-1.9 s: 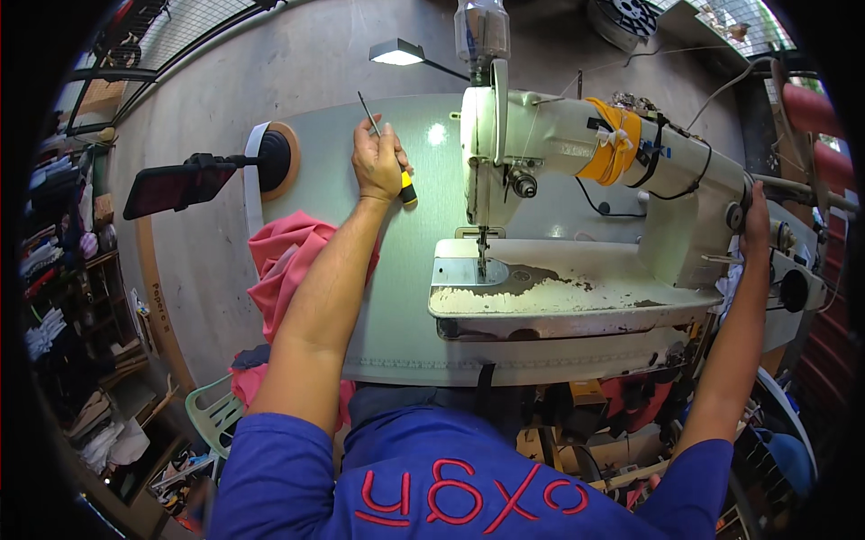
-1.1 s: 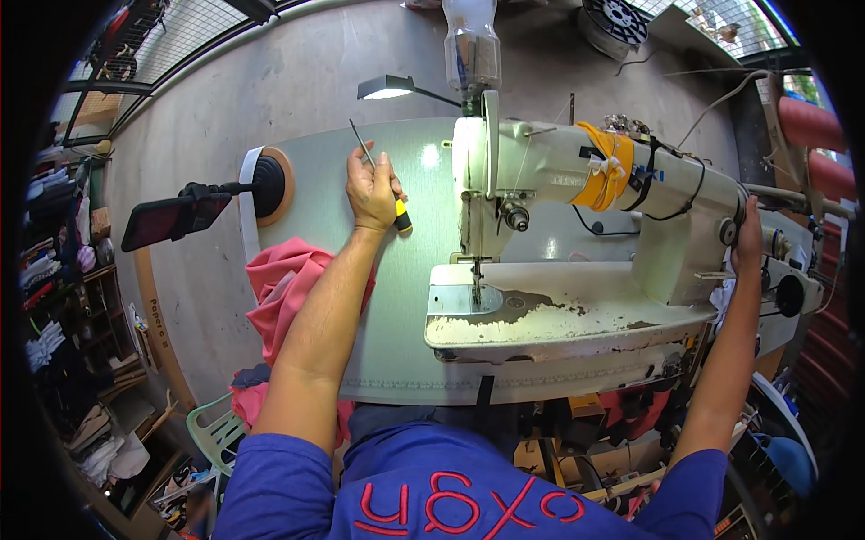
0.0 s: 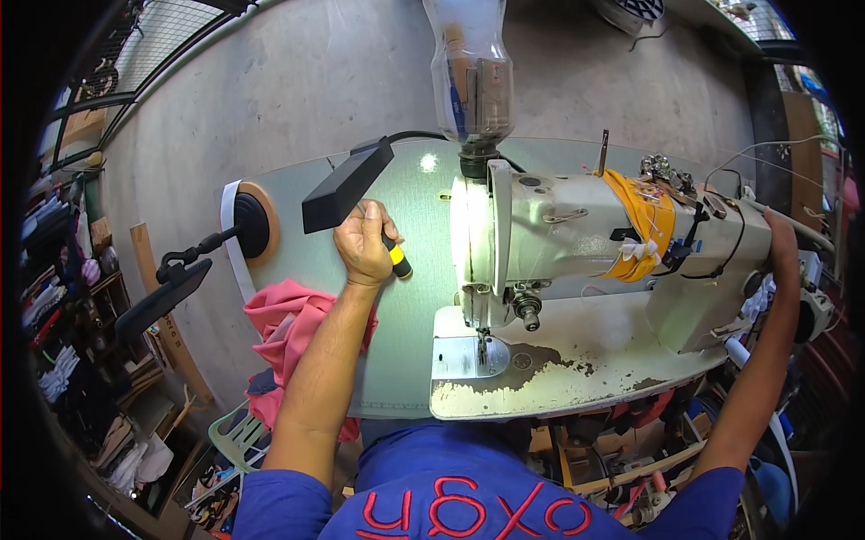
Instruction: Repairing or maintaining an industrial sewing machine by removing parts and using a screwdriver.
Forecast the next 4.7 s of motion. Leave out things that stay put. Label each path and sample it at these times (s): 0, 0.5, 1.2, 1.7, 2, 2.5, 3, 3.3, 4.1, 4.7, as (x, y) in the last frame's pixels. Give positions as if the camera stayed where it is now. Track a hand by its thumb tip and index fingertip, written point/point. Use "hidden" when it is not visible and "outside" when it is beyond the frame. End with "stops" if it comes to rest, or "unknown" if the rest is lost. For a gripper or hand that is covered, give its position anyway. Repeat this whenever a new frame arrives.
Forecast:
yellow and black screwdriver: (387, 242) (388, 243) (388, 242) (388, 241) (388, 238) (388, 233) (386, 235) (387, 240) (386, 231) (392, 213)
sewing machine handwheel: (770, 250) (771, 247) (775, 262) (771, 259) (772, 257) (770, 254) (770, 252) (773, 257) (768, 241) (772, 227)
left hand: (370, 202)/(382, 209) (375, 205)/(369, 187) unknown
right hand: (767, 206)/(756, 217) (757, 205)/(758, 215) (786, 250)/(771, 236) (779, 260)/(765, 242) (780, 256)/(763, 240) (779, 245)/(761, 228) (779, 245)/(762, 228) (783, 246)/(767, 232) (769, 200)/(768, 219) (768, 176)/(768, 196)

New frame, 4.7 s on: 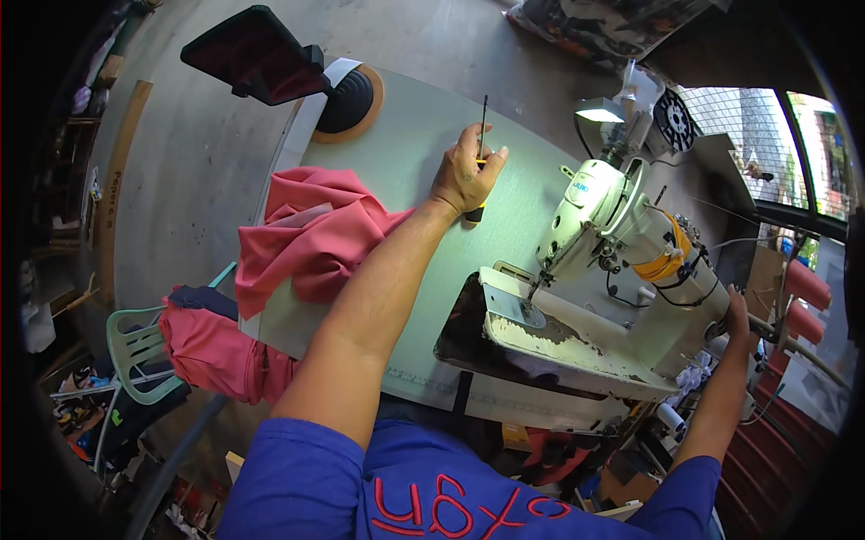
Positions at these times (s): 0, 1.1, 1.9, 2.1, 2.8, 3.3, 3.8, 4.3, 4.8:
yellow and black screwdriver: (478, 171) (393, 346) (405, 349) (425, 368) (493, 373) (498, 374) (499, 375) (498, 376) (508, 365)
left hand: (502, 151)/(488, 130) (403, 311)/(414, 300) (413, 322)/(426, 315) (434, 338)/(447, 333) (508, 337)/(507, 345) (511, 330)/(505, 339) (511, 332)/(505, 340) (511, 333)/(503, 342) (514, 327)/(511, 333)
right hand: (729, 283)/(724, 300) (549, 423)/(554, 415) (423, 397)/(426, 388) (416, 402)/(425, 386) (500, 385)/(483, 389) (512, 382)/(481, 383) (511, 384)/(480, 385) (512, 385)/(481, 387) (493, 375)/(498, 384)

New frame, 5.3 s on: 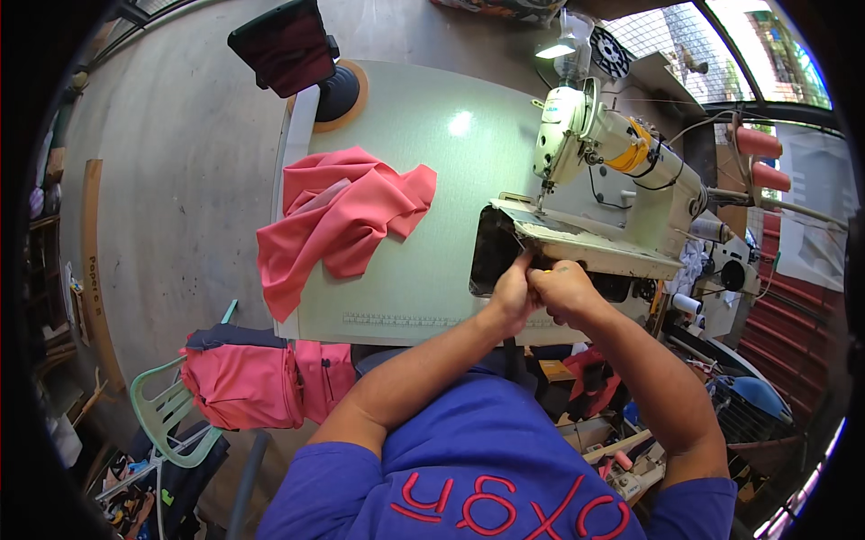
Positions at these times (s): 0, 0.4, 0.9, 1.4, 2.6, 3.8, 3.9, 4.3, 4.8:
yellow and black screwdriver: (538, 267) (545, 271) (545, 275) (537, 293) (416, 292) (419, 299) (417, 297) (411, 295) (407, 291)
left hand: (529, 248)/(555, 258) (538, 257)/(566, 271) (536, 259)/(561, 269) (532, 278)/(551, 296) (415, 302)/(408, 290) (416, 307)/(410, 294) (415, 306)/(409, 294) (411, 303)/(405, 291) (409, 300)/(402, 289)
right hand: (535, 276)/(544, 302) (537, 283)/(546, 306) (534, 285)/(541, 297) (521, 300)/(521, 304) (476, 316)/(484, 322) (453, 323)/(462, 326) (458, 326)/(467, 328) (478, 338)/(485, 339) (499, 350)/(503, 348)

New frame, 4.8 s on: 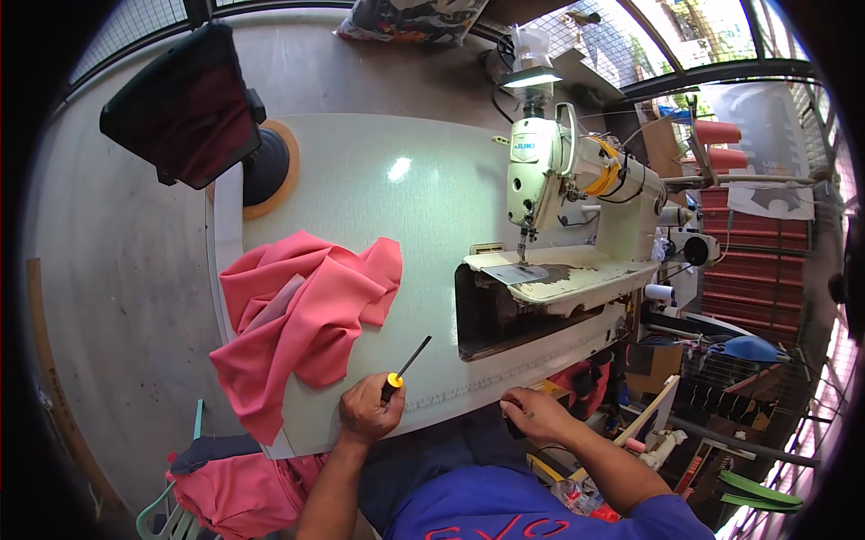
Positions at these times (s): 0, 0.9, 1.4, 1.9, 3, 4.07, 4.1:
yellow and black screwdriver: (396, 378) (384, 372) (524, 398) (537, 414) (520, 388) (525, 382) (526, 380)
left hand: (401, 386)/(391, 378) (391, 382)/(383, 376) (517, 436)/(520, 409) (509, 423)/(503, 408) (527, 328)/(512, 335) (523, 336)/(504, 330) (520, 338)/(508, 323)
right hand: (505, 406)/(506, 400) (516, 407)/(514, 402) (516, 406)/(499, 397) (541, 393)/(519, 401) (532, 361)/(512, 367) (533, 364)/(510, 382) (532, 364)/(512, 383)

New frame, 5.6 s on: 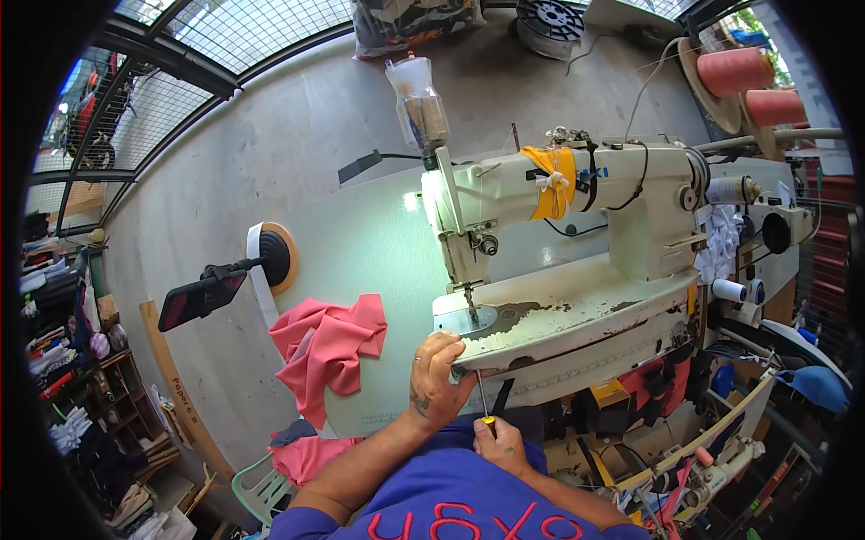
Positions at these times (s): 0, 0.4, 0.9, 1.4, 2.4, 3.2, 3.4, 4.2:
yellow and black screwdriver: (488, 417) (489, 419) (493, 418) (501, 417) (517, 417) (525, 409) stops
left hand: (476, 370)/(461, 346) (477, 369)/(462, 345) (475, 368)/(464, 344) (468, 376)/(443, 351) (495, 336)/(508, 327) (499, 334)/(510, 329) unknown
right hand: (474, 422)/(476, 436) (475, 423)/(484, 431) (484, 425)/(486, 432) (503, 416)/(488, 427) (524, 412)/(507, 420) (515, 410)/(516, 418) stops

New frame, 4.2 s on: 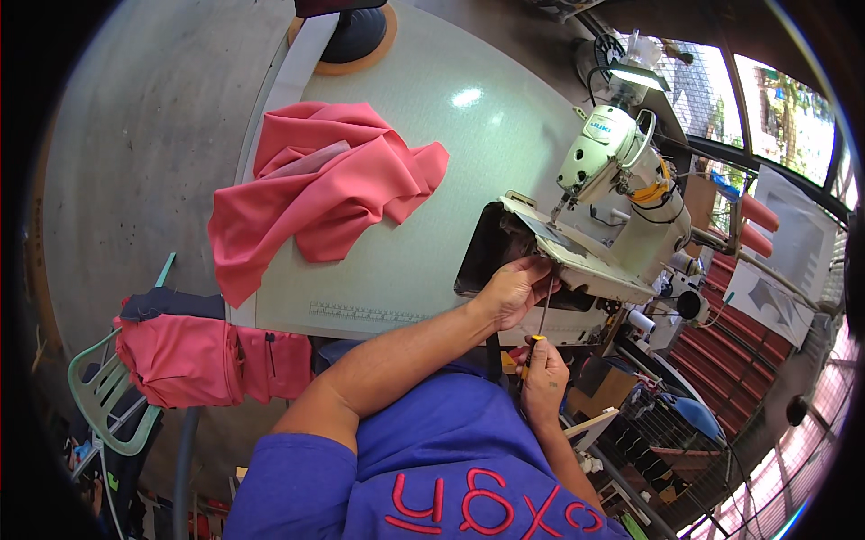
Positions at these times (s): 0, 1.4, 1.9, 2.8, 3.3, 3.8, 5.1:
yellow and black screwdriver: (539, 339) (541, 342) (542, 340) (538, 344) (537, 345) (529, 335) (525, 325)
left hand: (546, 260)/(555, 259) (547, 259)/(557, 260) (549, 259)/(557, 260) (541, 260)/(550, 259) (535, 261)/(542, 258) (530, 257)/(535, 254) (526, 245)/(532, 244)
right hand: (541, 340)/(524, 345) (550, 338)/(525, 343) (551, 334)/(530, 340) (548, 332)/(528, 342) (552, 330)/(525, 343) (523, 332)/(512, 346) (518, 322)/(507, 334)

